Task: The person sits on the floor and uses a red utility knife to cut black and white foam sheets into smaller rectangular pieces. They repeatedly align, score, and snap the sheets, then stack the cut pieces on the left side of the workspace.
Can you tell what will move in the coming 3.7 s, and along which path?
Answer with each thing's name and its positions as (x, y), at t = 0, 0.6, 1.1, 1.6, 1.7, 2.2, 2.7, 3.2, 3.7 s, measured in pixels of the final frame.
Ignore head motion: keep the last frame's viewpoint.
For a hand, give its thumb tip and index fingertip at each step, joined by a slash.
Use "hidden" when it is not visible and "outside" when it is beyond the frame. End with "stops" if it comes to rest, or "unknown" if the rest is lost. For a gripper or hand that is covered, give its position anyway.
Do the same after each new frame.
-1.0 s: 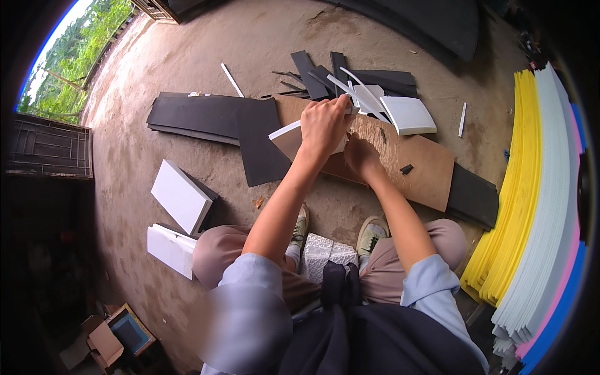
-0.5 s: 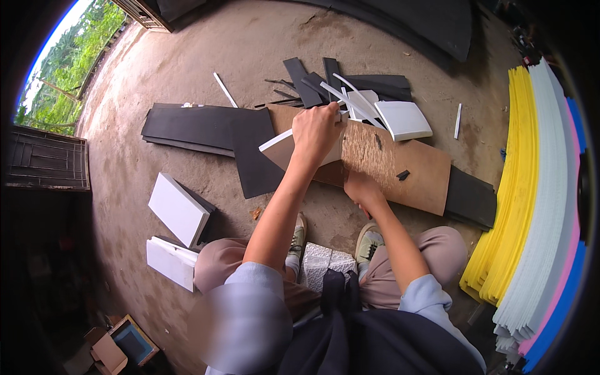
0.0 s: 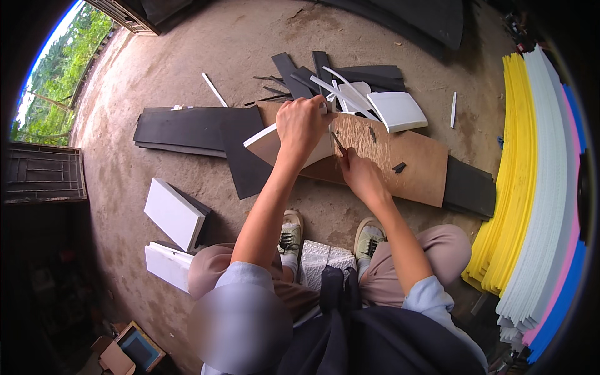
white foam sheet stack: (281, 147) (282, 148) (281, 148) (280, 144) (280, 145) (301, 136) (259, 144) (243, 160) (210, 169)
red utility knife: (342, 150) (341, 150) (336, 148) (339, 166) (340, 169) (375, 123) (366, 101) (332, 134) (322, 146)
thin white foam strip: hidden hidden hidden hidden hidden (333, 95) (324, 68) (331, 94) (331, 94)
left hand: (334, 117)/(321, 105) (332, 117)/(318, 108) (333, 120)/(318, 113) (333, 120)/(317, 106) (332, 116)/(316, 104) (276, 81)/(268, 88) (209, 112)/(208, 113) (198, 165)/(198, 158) (191, 201)/(188, 194)
right hand: (344, 158)/(350, 158) (341, 157)/(345, 156) (333, 154)/(338, 157) (340, 177)/(345, 182) (342, 176)/(347, 177) (354, 123)/(362, 125) (350, 94)/(362, 88) (337, 143)/(337, 128) (236, 176)/(244, 156)

